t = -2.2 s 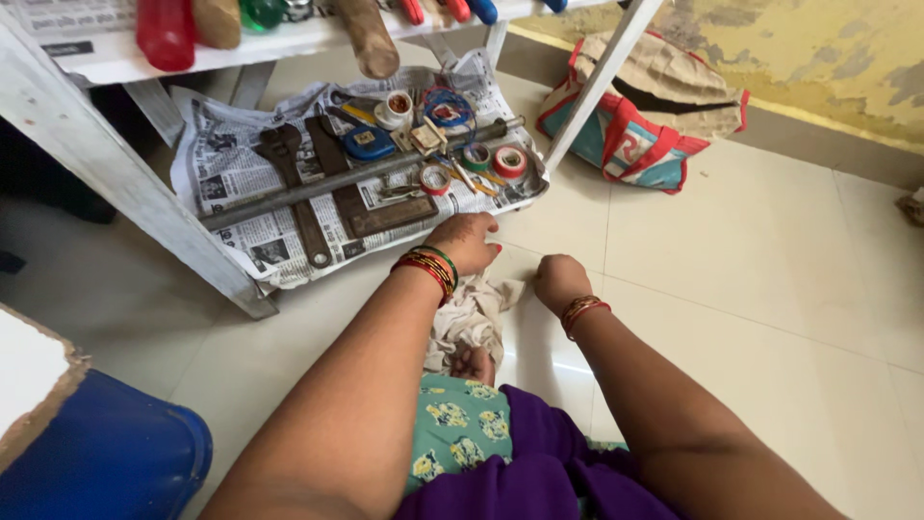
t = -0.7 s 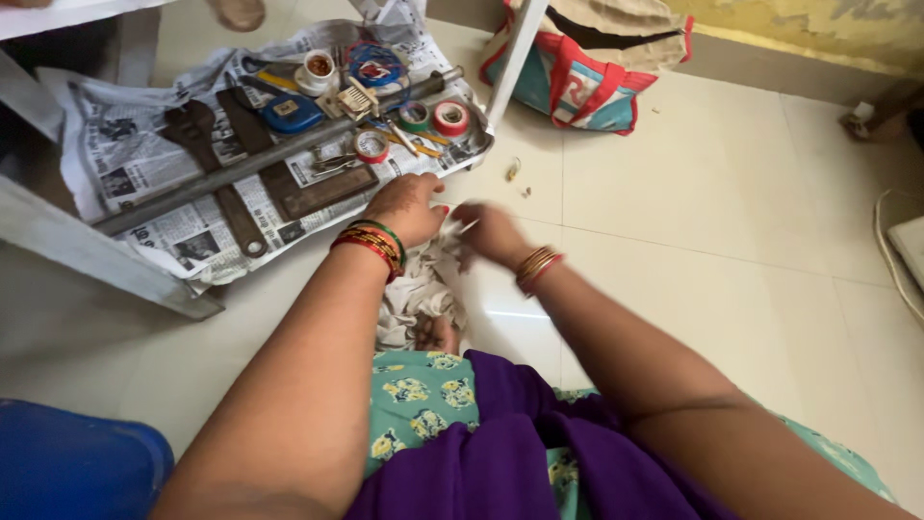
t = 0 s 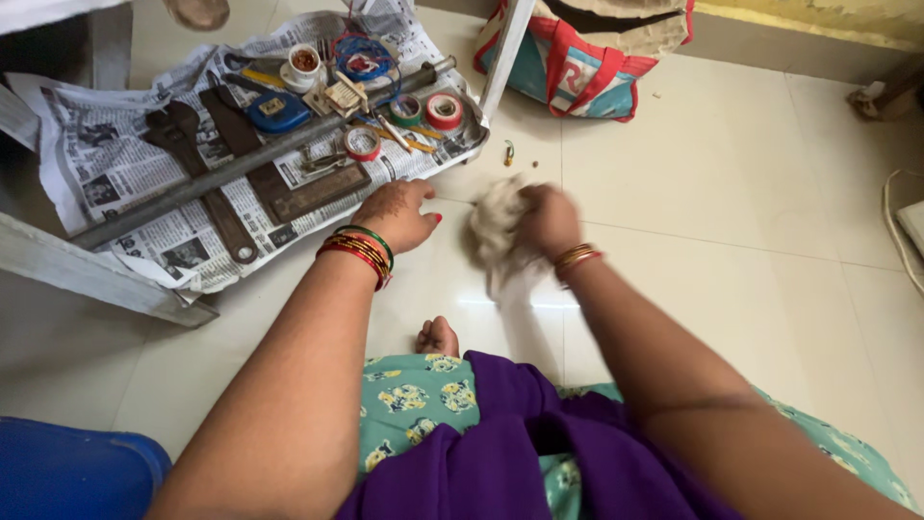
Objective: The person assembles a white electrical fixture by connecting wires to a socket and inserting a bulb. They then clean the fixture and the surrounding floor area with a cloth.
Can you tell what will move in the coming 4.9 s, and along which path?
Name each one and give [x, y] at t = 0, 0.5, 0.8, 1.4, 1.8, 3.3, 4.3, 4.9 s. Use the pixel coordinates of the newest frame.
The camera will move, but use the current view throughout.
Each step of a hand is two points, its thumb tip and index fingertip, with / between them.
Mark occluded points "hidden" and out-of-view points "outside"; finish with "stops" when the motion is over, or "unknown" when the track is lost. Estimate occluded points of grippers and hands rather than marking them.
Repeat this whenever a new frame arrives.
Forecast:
beige cleaning cloth: [501, 228] [596, 305] [562, 190] [523, 172] [525, 198] [444, 268] stops
beige and teal bag with red trim: [582, 55] [582, 55] [582, 55] [582, 55] [582, 55] [666, 219] outside outside
small blue cap: [598, 301] [596, 310] outside stops
left hand: [437, 219]/[429, 194] [442, 231]/[431, 206] [441, 233]/[432, 207] [447, 230]/[437, 201] [455, 230]/[448, 203] [539, 225]/[531, 182] [822, 382]/[815, 337] [713, 327]/[703, 258]
right hand: [528, 212]/[521, 193] [586, 282]/[593, 272] [582, 178]/[593, 165] [490, 218]/[488, 190] [505, 224]/[524, 199] [741, 242]/[761, 222] outside [799, 342]/[867, 294]

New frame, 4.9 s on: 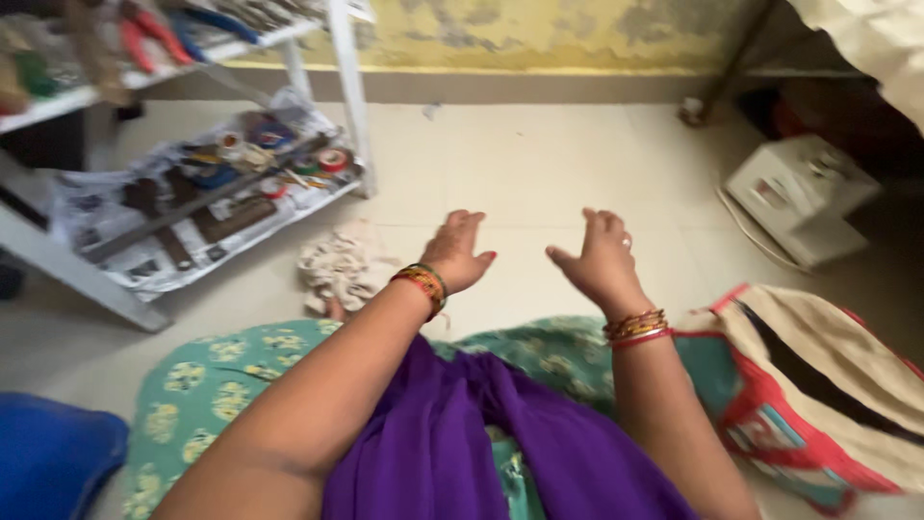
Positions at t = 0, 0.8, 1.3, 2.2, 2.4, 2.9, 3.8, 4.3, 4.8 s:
white tool rack: [188, 130] [188, 130] [188, 130] outside outside [89, 5] outside outside outside
left hand: [492, 254]/[477, 210] [42, 138]/outside [2, 135]/outside outside outside outside outside outside outside
right hand: [552, 253]/[591, 213] [253, 67]/[228, 3] outside outside outside outside outside [238, 27]/outside [175, 38]/outside

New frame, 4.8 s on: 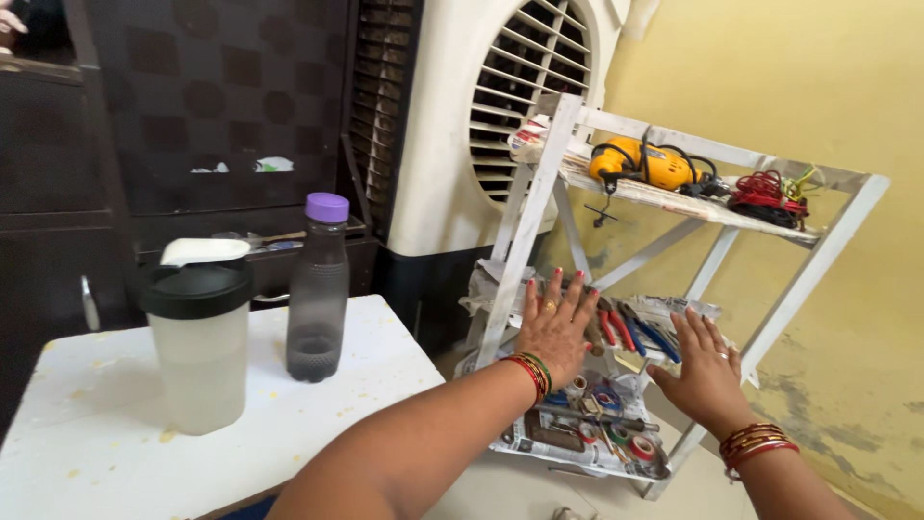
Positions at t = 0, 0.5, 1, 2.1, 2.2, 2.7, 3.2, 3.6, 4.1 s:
left hand: [587, 343]/[595, 288] [561, 338]/[579, 292] [590, 360]/[609, 307] [757, 471]/[814, 426] [795, 519]/[845, 466] outside outside outside outside
right hand: [650, 370]/[676, 315] [648, 383]/[671, 324] [679, 399]/[704, 337] outside/[900, 502] outside outside outside outside outside

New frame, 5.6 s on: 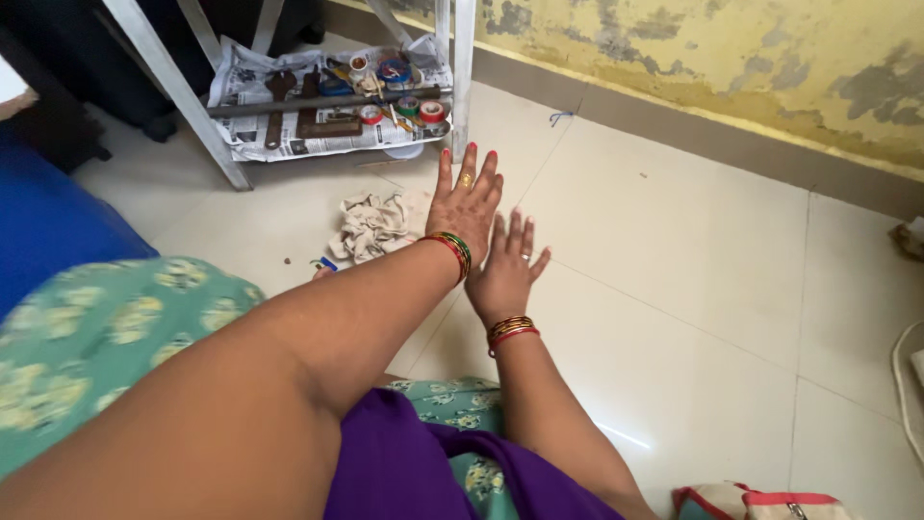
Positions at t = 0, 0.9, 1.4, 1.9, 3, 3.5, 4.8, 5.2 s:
beige cleaning cloth: [380, 227] [442, 249] [444, 236] [493, 235] [509, 210] [576, 209] [522, 222] [531, 248]
white plastic disc: [406, 149] hidden hidden [423, 192] hidden [524, 227] hidden [478, 269]
tan pen with blue tip: hidden [365, 141] [367, 157] [369, 177] [395, 230] stops
left hand: [484, 224]/[496, 169] [448, 232]/[454, 216] [421, 158]/[409, 149] [442, 248]/[445, 222] [502, 227]/[509, 229] [539, 227]/[548, 225] [505, 202]/[475, 222] [493, 298]/[488, 276]
right hand: [473, 259]/[502, 213] [439, 246]/[447, 206] [428, 273]/[433, 239] [489, 265]/[490, 240] [531, 222]/[527, 218] [571, 214]/[585, 196] [542, 205]/[547, 203] [563, 219]/[572, 219]

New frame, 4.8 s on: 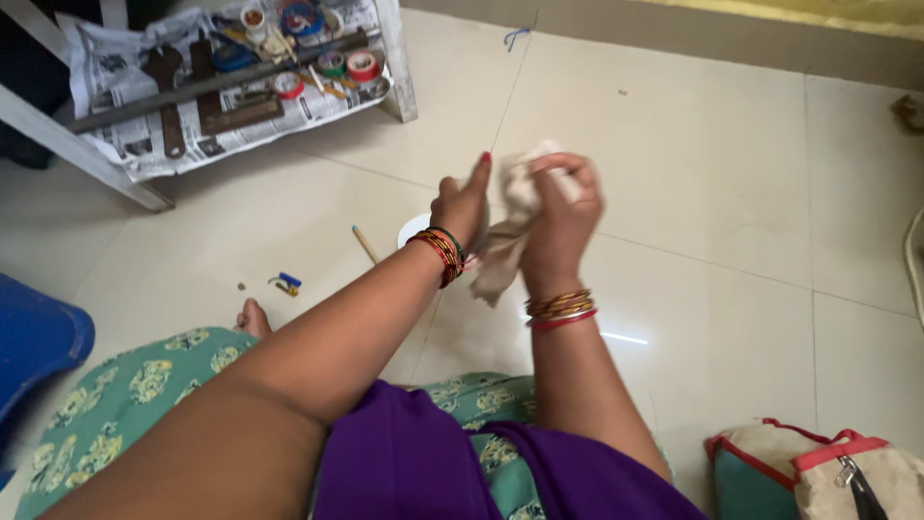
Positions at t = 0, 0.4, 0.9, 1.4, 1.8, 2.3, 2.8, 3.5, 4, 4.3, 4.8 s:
beige cleaning cloth: [520, 202] [533, 223] [527, 234] [529, 236] [535, 176] [577, 163] [537, 212] [551, 182] [625, 203] [603, 202] [582, 195]
white plastic disc: [414, 233] [414, 233] [436, 231] [430, 235] [500, 173] [523, 194] [494, 189] [497, 194] [492, 251] [496, 253] [475, 261]
left hand: [487, 162]/[455, 187] [490, 265]/[479, 240] [460, 264]/[418, 221] [439, 249]/[412, 225] [526, 174]/[541, 193] [531, 149]/[561, 167] [509, 154]/[514, 161] [520, 158]/[544, 172] [522, 288]/[495, 230] [527, 304]/[507, 241] [435, 234]/[390, 206]
right hand: [537, 170]/[543, 167] [561, 175]/[570, 173] [554, 179]/[562, 177] [556, 183]/[564, 178] [536, 172]/[542, 158] [564, 175]/[587, 143] [564, 175]/[558, 161] [535, 183]/[540, 169] [643, 184]/[658, 175] [624, 181]/[637, 170] [598, 174]/[609, 164]

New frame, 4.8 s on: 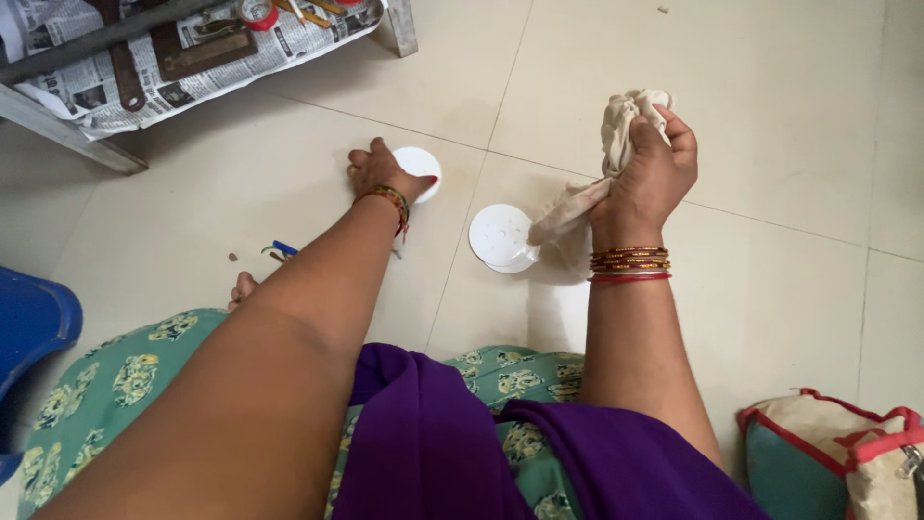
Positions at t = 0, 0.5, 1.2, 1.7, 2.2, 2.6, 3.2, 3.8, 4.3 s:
beige cleaning cloth: [618, 147] [531, 180] [553, 179] [588, 128] [606, 130] [597, 203] [573, 223] stops
white plastic disc: [416, 173] [508, 140] [551, 98] [582, 166] [572, 180] [538, 217] [518, 257] [504, 273] [498, 229]
left hand: [435, 185]/[381, 149] [520, 143]/[528, 140] [553, 63]/[518, 55] [580, 107]/[611, 125] [584, 117]/[613, 133] [551, 250]/[531, 181] [509, 292]/[506, 219] [500, 300]/[496, 230] [508, 231]/[494, 199]
right hand: [642, 123]/[657, 110] [568, 128]/[557, 113] [576, 101]/[570, 113] [604, 102]/[605, 87] [614, 114]/[621, 91] [637, 145]/[669, 122] [597, 139]/[614, 122] [579, 139]/[584, 126] [565, 158]/[568, 129]

